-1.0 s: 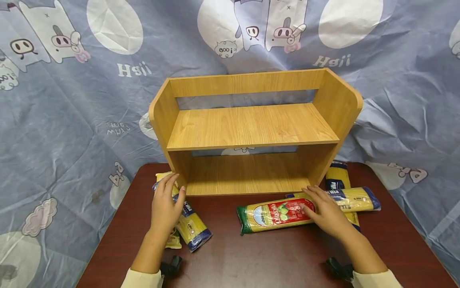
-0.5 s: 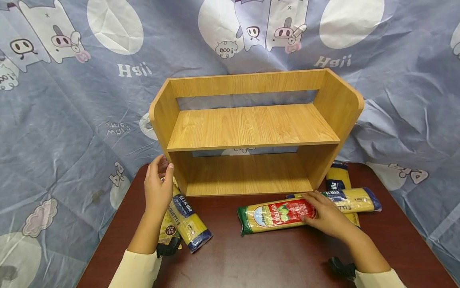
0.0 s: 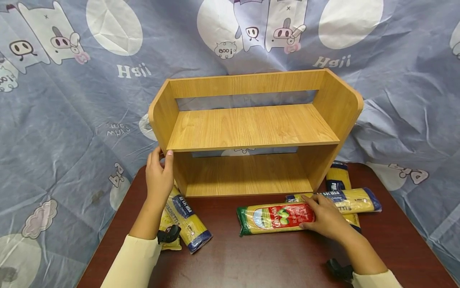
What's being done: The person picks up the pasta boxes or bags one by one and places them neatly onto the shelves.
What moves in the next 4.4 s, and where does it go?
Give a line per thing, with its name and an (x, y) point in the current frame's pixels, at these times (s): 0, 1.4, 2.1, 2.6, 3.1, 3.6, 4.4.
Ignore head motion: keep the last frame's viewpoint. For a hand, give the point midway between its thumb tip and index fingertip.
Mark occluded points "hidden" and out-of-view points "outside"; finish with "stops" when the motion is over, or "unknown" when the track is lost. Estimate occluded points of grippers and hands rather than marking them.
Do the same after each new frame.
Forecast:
green and red Olivoila spaghetti bag: (284, 218) (278, 230) (279, 236) (278, 236) (276, 237) (284, 218) (310, 178)
right hand: (306, 211) (298, 234) (298, 244) (298, 247) (302, 247) (312, 235) (331, 201)

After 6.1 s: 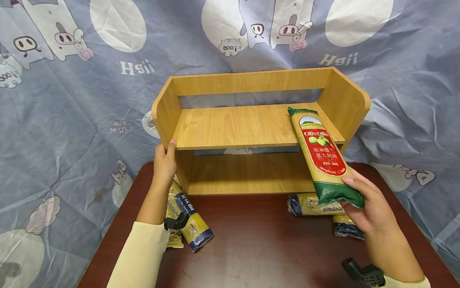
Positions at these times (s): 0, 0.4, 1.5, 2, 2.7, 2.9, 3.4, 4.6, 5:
green and red Olivoila spaghetti bag: (321, 150) (321, 139) (323, 132) (323, 128) (321, 125) stops
right hand: (345, 170) (355, 156) (346, 155) (346, 148) (345, 148) (345, 150) (343, 172) (333, 213) (332, 215)

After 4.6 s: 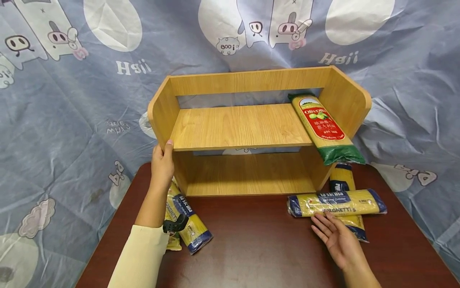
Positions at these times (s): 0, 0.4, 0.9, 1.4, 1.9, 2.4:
right hand: (333, 214) (332, 216) (332, 209) (326, 199) stops

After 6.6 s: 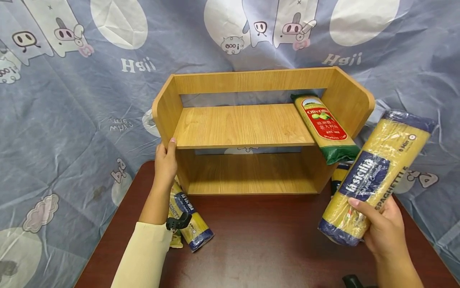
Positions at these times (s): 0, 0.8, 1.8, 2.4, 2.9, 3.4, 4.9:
yellow and blue La Sicilia spaghetti bag: (377, 178) (322, 177) (303, 170) (302, 161) (301, 153) (301, 149) (298, 141)
right hand: (363, 189) (321, 189) (307, 176) unknown

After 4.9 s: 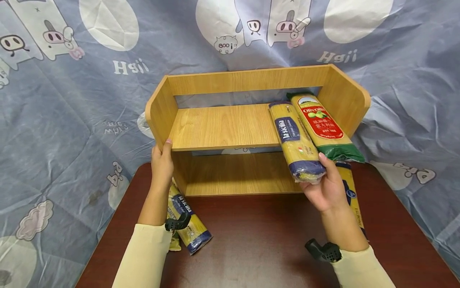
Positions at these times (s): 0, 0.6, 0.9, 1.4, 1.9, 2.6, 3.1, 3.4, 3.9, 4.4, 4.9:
yellow and blue La Sicilia spaghetti bag: (295, 140) (295, 139) (295, 139) (292, 131) (290, 126) stops
yellow and blue La Sicilia pasta bag: (349, 194) (349, 194) (349, 194) (349, 194) (349, 194) (349, 194) (349, 194) (349, 194) (349, 194) (349, 194) (352, 204)
right hand: (318, 149) (309, 167) (306, 166) (305, 154) (305, 147) (310, 162) (320, 172) (328, 180) (345, 190) (362, 200) (361, 206)

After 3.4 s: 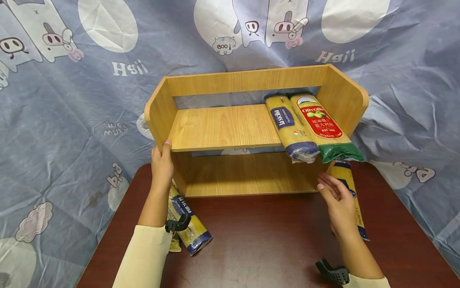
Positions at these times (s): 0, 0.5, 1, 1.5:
yellow and blue La Sicilia pasta bag: (349, 186) (349, 186) (349, 186) (349, 202)
right hand: (327, 179) (344, 190) (362, 200) (361, 206)

